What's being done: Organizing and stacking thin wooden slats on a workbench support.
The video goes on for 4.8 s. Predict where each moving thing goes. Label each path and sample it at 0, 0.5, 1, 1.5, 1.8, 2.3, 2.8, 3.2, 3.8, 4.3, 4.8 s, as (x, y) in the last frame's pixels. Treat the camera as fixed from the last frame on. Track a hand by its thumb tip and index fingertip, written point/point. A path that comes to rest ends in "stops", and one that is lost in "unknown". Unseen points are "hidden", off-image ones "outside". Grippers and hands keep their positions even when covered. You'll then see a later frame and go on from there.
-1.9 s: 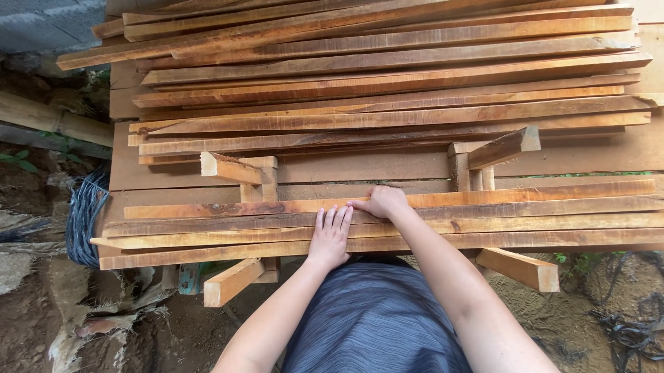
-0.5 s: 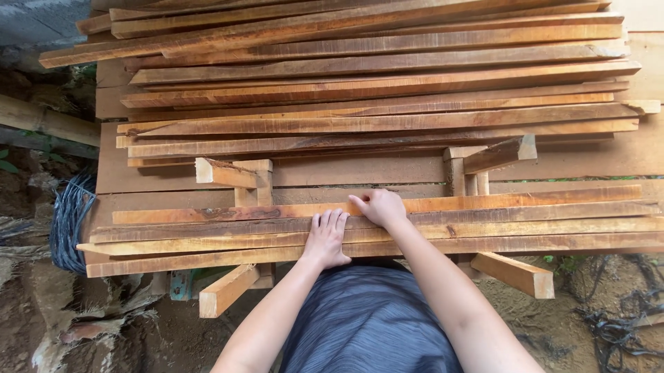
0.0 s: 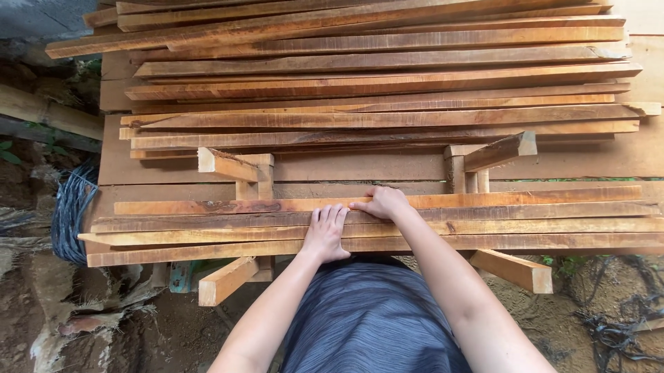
wooden slat with dark tapered ends: (388, 119) (388, 119) (388, 119) (388, 119) (388, 119) (388, 119) (388, 119) (388, 119) (388, 119) (369, 124) (375, 121)
left hand: (343, 253)/(346, 209) (342, 256)/(344, 211) (342, 255)/(343, 210) (343, 258)/(342, 211) (344, 258)/(344, 211) (343, 257)/(343, 210) (342, 256)/(342, 208) (346, 255)/(343, 207) (316, 129)/(306, 106) (302, 126)/(299, 113) (317, 133)/(301, 104)
right hand: (350, 206)/(364, 205) (362, 226)/(369, 199) (380, 257)/(383, 208) (372, 256)/(384, 209) (352, 231)/(369, 198) (346, 229)/(364, 200) (345, 227)/(364, 199) (345, 226)/(363, 198) (385, 130)/(398, 103) (403, 131)/(406, 115) (430, 128)/(427, 105)

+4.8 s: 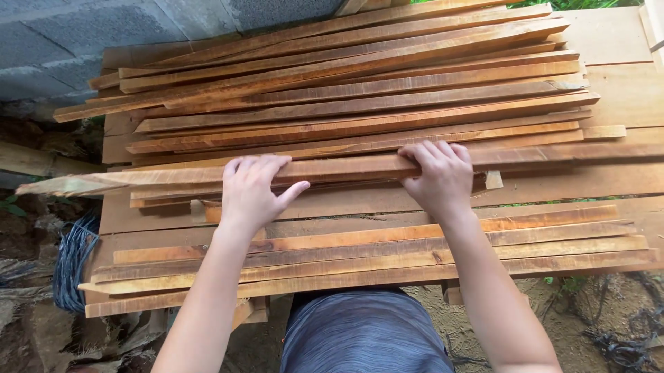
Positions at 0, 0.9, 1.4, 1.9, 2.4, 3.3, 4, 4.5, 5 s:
wooden slat with dark tapered ends: (358, 168) (369, 228) (372, 230) (366, 230) (365, 235) (365, 234) (367, 236) stops
left hand: (303, 185)/(288, 159) (311, 242)/(303, 229) (330, 247)/(318, 227) (330, 249)/(318, 232) (336, 255)/(326, 236) stops
right hand: (409, 173)/(403, 153) (366, 239)/(375, 224) (365, 240)/(372, 224) (367, 242)/(373, 225) (363, 246)/(369, 230) (364, 243)/(371, 227) (356, 244)/(363, 230) (357, 247)/(363, 232) (358, 249)/(365, 234)

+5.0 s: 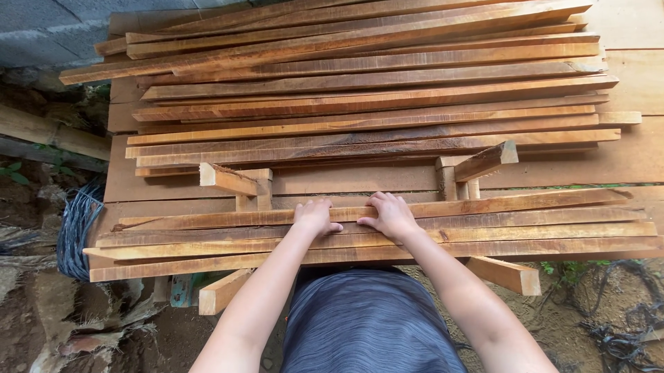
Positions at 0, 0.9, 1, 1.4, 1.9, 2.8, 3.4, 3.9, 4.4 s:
wooden slat with dark tapered ends: (371, 213) (373, 215) (371, 216) (369, 223) (372, 257) (367, 256) (372, 258) stops
left hand: (341, 228)/(331, 210) (334, 231)/(335, 213) (334, 231)/(331, 211) (332, 236)/(331, 220) (329, 271)/(330, 253) (338, 268)/(340, 251) stops
right hand: (360, 222)/(368, 208) (380, 225)/(384, 209) (379, 224)/(383, 212) (378, 232)/(381, 219) (382, 268)/(381, 248) (352, 236)/(363, 223) (342, 241)/(359, 209) stops

